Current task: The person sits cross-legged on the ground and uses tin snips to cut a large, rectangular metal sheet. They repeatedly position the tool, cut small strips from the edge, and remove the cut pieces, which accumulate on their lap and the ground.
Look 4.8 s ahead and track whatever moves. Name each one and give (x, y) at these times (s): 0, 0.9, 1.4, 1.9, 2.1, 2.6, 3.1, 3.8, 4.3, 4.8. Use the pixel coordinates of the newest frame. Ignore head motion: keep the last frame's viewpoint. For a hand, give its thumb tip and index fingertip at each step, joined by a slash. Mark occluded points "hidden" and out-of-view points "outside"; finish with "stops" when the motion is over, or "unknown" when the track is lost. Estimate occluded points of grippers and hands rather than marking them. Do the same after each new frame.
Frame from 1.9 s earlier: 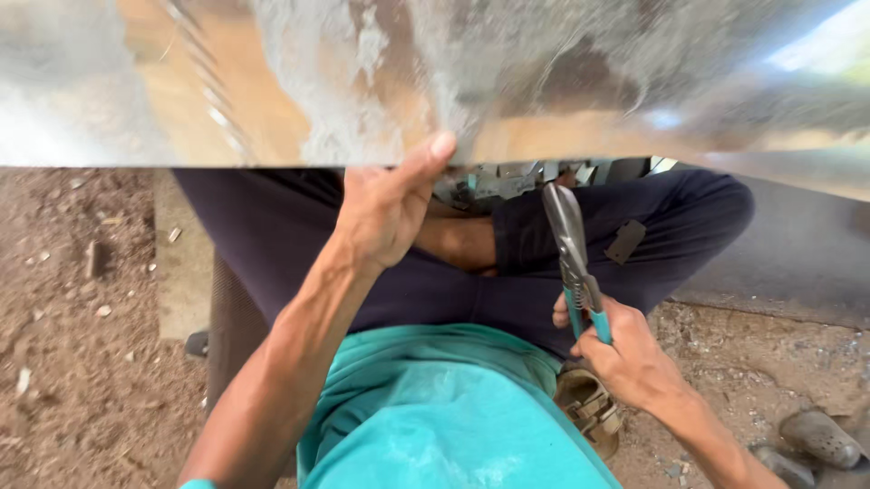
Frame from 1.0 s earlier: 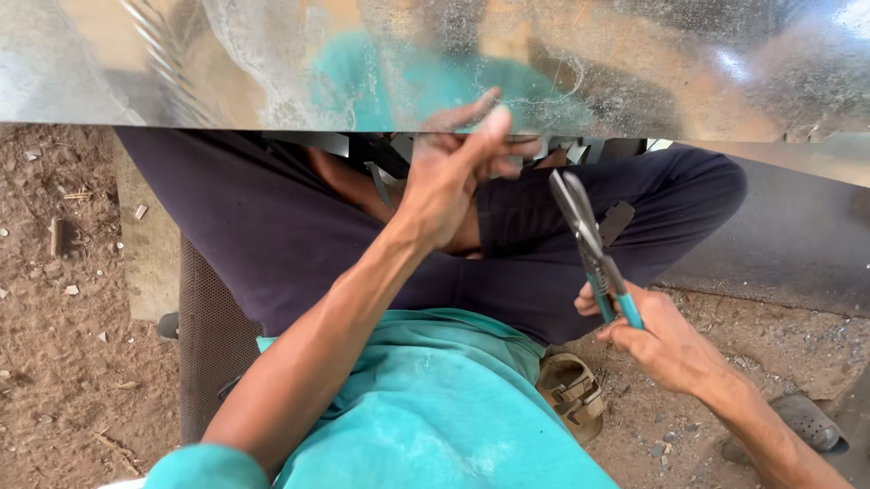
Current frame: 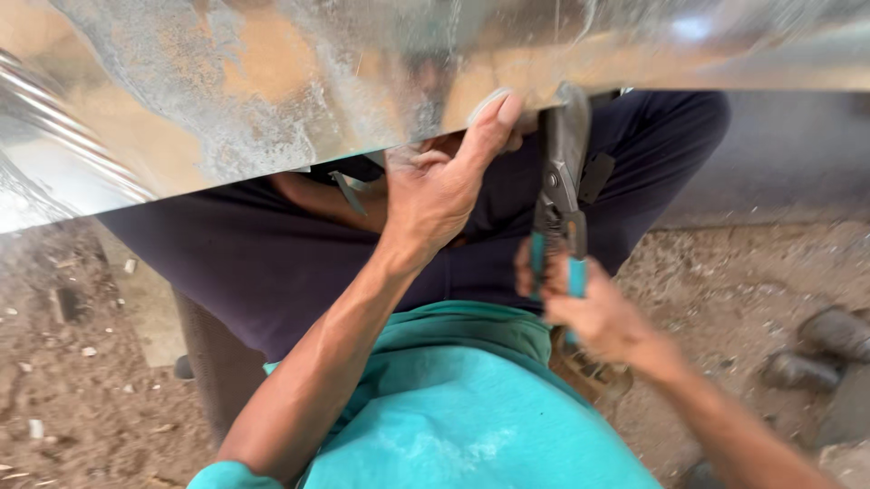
weathered galvanized metal sheet: (367, 68) (386, 70) (336, 79) (329, 77) (310, 87) (311, 73) (309, 56) (201, 14) (157, 140) (171, 156)
tin snips with teal handles: (561, 197) (618, 181) (533, 196) (546, 184) (545, 199) (623, 194) (538, 198) (575, 207) (461, 204) (462, 159)
left hand: (501, 118)/(502, 95) (507, 126)/(508, 106) (530, 113)/(525, 86) (527, 120)/(524, 95) (491, 112)/(486, 106) (511, 120)/(498, 106) (412, 211)/(378, 135) outside (208, 206)/(226, 183) (214, 195)/(251, 172)
right hand: (546, 313)/(519, 273) (656, 253)/(649, 249) (478, 297)/(463, 264) (511, 269)/(514, 257) (558, 278)/(559, 269) (570, 285)/(558, 264) (536, 282)/(532, 269) (563, 273)/(549, 254) (519, 286)/(464, 253) (524, 216)/(493, 202)

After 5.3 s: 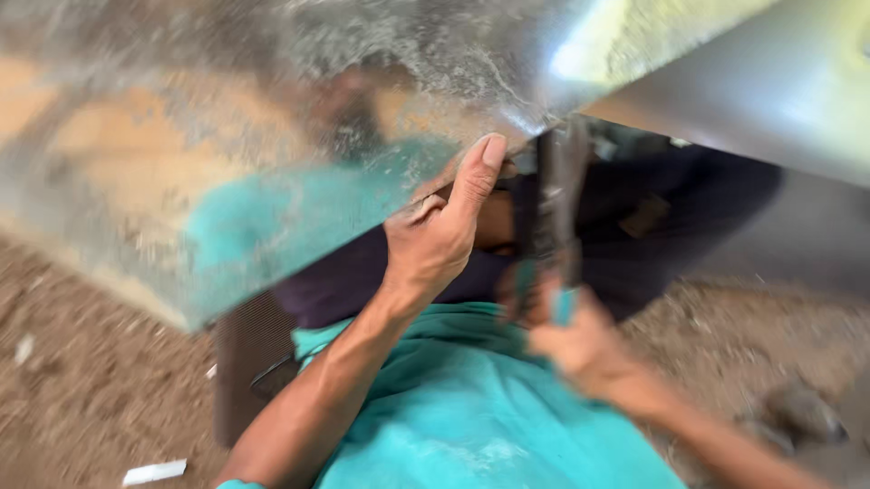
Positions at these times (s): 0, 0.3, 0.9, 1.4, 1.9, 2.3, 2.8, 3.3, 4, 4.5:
weathered galvanized metal sheet: (313, 115) (333, 110) (340, 48) (325, 67) (444, 46) (531, 31) (534, 27) (550, 29) (581, 92) (616, 98)
tin snips with teal handles: (555, 224) (545, 207) (576, 293) (581, 336) (581, 336) (581, 336) (581, 336) (581, 336) (581, 336) (684, 402)
small dark notched metal gauge: (644, 216) (644, 216) (644, 216) (644, 216) (704, 238) (763, 167) (748, 152) (734, 139) (641, 236) (641, 236)
left hand: (486, 167)/(484, 141) (531, 160)/(532, 130) (532, 97)/(517, 93) (209, 201)/(164, 174) (496, 243)/(479, 226) (634, 199)/(613, 223) (621, 195)/(604, 189) (616, 187)/(600, 217) (553, 138)/(542, 94) (704, 215)/(679, 213)
right hand: (538, 328)/(520, 297) (495, 307)/(486, 299) (598, 344)/(598, 336) (672, 254)/(668, 220) (721, 245)/(733, 234) (762, 182)/(791, 166) (734, 238)/(739, 217) (790, 153)/(810, 131) (577, 364)/(616, 330) (602, 417)/(597, 398)

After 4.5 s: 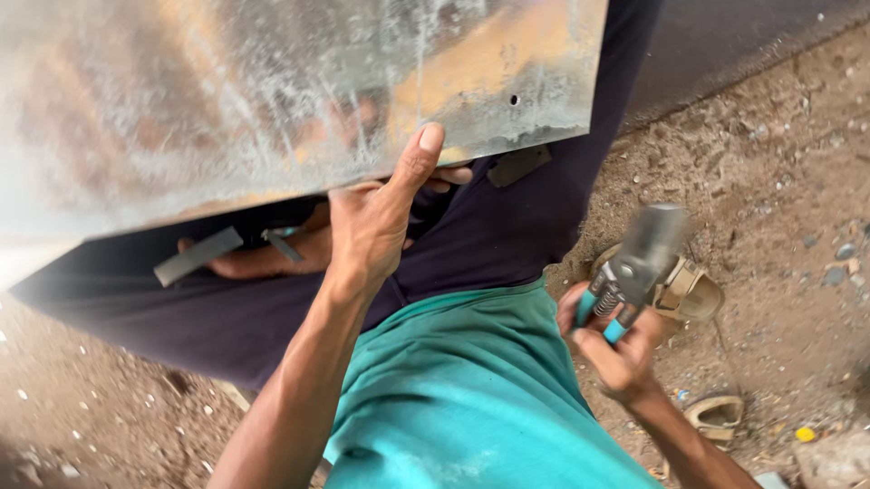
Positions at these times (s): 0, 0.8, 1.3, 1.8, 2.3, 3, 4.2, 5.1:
weathered galvanized metal sheet: (272, 98) (285, 106) (239, 117) (96, 183) (107, 209) (96, 170) outside outside
tin snips with teal handles: (628, 276) (518, 210) (508, 256) (333, 245) (297, 239) (291, 227) (425, 232) (141, 273)
rectangular metal offcut strip: hidden hidden hidden hidden hidden (171, 236) (80, 283) outside
left hand: (435, 132)/(445, 131) (461, 139)/(471, 129) (269, 214)/(274, 202) (161, 275)/(183, 272) (140, 275)/(178, 280) (212, 253)/(247, 268) (120, 313)/(106, 279) outside
right hand: (577, 330)/(562, 315) (521, 301)/(498, 284) (535, 324)/(536, 317) (429, 292)/(407, 266) (396, 273)/(375, 257) (393, 254)/(382, 251) (485, 271)/(478, 268) (249, 272)/(240, 257)

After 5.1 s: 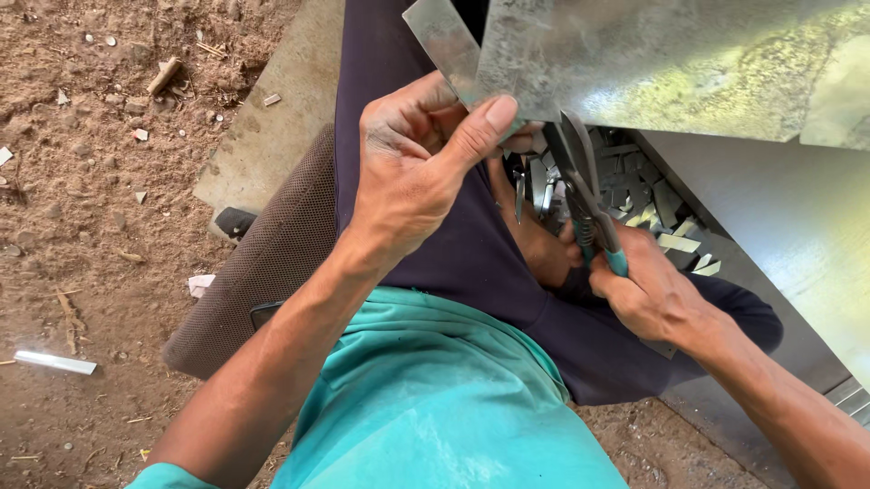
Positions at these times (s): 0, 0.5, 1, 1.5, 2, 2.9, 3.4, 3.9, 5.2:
weathered galvanized metal sheet: (673, 65) (704, 57) (821, 110) outside outside outside outside (852, 169) outside
tin snips with teal handles: (585, 197) (583, 180) (624, 332) (628, 310) (632, 300) (645, 291) (638, 275) (628, 271) hidden
left hand: (504, 114)/(517, 103) (494, 102)/(452, 24) (664, 191)/(665, 165) (743, 265)/(745, 244) (743, 276)/(744, 274) (742, 254)/(763, 209) (730, 221)/(725, 209) (709, 202)/(678, 207) outside
right hand: (598, 275)/(571, 240) (612, 251)/(599, 240) (590, 388)/(570, 350) (599, 377)/(587, 312) (600, 361)/(597, 320) (605, 332)/(601, 322) (630, 333)/(619, 306) (622, 330)/(617, 318) (713, 200)/(694, 186)

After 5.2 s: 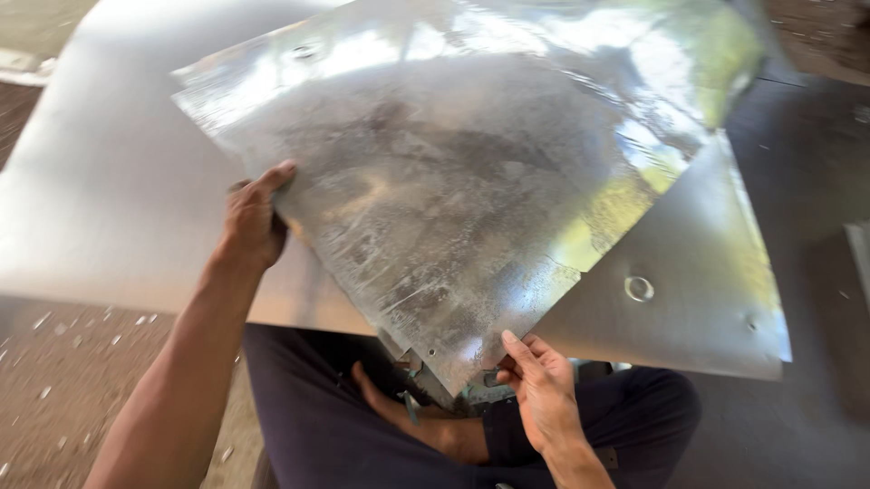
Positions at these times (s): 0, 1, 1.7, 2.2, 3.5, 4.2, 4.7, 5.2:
weathered galvanized metal sheet: (469, 170) outside hidden hidden hidden hidden hidden hidden
small dark notched metal gauge: (606, 458) (606, 458) (606, 458) (606, 458) (606, 458) (606, 458) (674, 481) (757, 457)
smooth shiny metal sheet with ring stamp: (163, 204) (163, 204) (163, 204) (511, 203) (512, 195) (537, 241) (536, 263) (501, 286)
left hand: (276, 153)/(288, 162) outside (526, 338)/(528, 284) (488, 358)/(529, 320) (286, 199)/(283, 192) (483, 258)/(495, 245) (700, 357)/(799, 347) (666, 381)/(734, 383)
right hand: (514, 339)/(507, 333) (686, 278)/(704, 255) (678, 317)/(698, 295) (779, 377)/(754, 367) (847, 327)/(841, 330) outside (691, 483)/(697, 478) (769, 459)/(782, 457)

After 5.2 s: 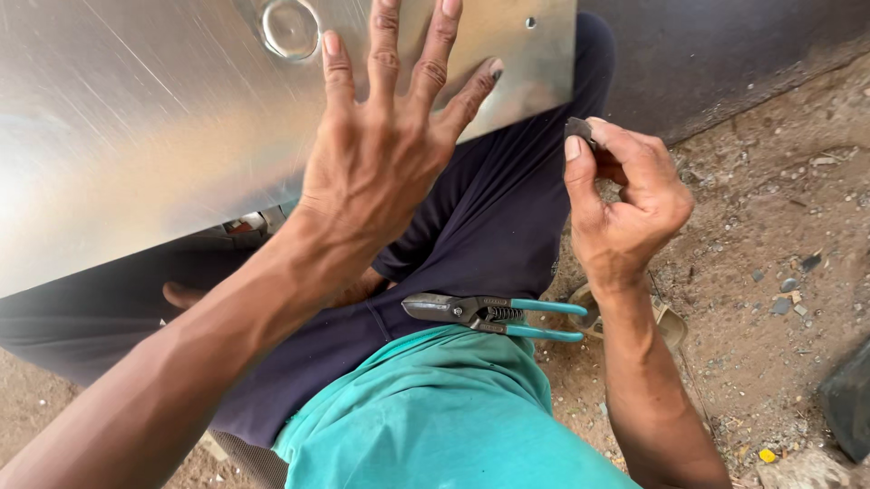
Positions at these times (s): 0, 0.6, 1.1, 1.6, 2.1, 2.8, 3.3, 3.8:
tin snips with teal handles: (487, 314) (487, 314) (487, 314) (487, 314) (487, 314) (534, 277) (349, 248) (459, 201)
small dark notched metal gauge: (580, 132) (663, 135) (701, 137) (579, 126) (501, 173) hidden hidden hidden
smooth shiny metal sheet with ring stamp: (231, 115) (248, 118) (233, 103) (235, 120) (238, 123) (244, 177) (134, 252) (223, 197)
left hand: (428, 120)/(496, 61) (423, 142)/(504, 71) (433, 150)/(515, 77) (430, 154)/(510, 78) (468, 200)/(490, 134) (211, 297)/(210, 268) (264, 311)/(295, 283) (229, 291)/(262, 281)
right hand: (577, 141)/(592, 126) (471, 180)/(483, 171) (707, 110)/(696, 98) (565, 138)/(573, 128) (548, 206)/(560, 183) (580, 301)/(565, 296) (484, 265)/(453, 228) (590, 220)/(574, 201)

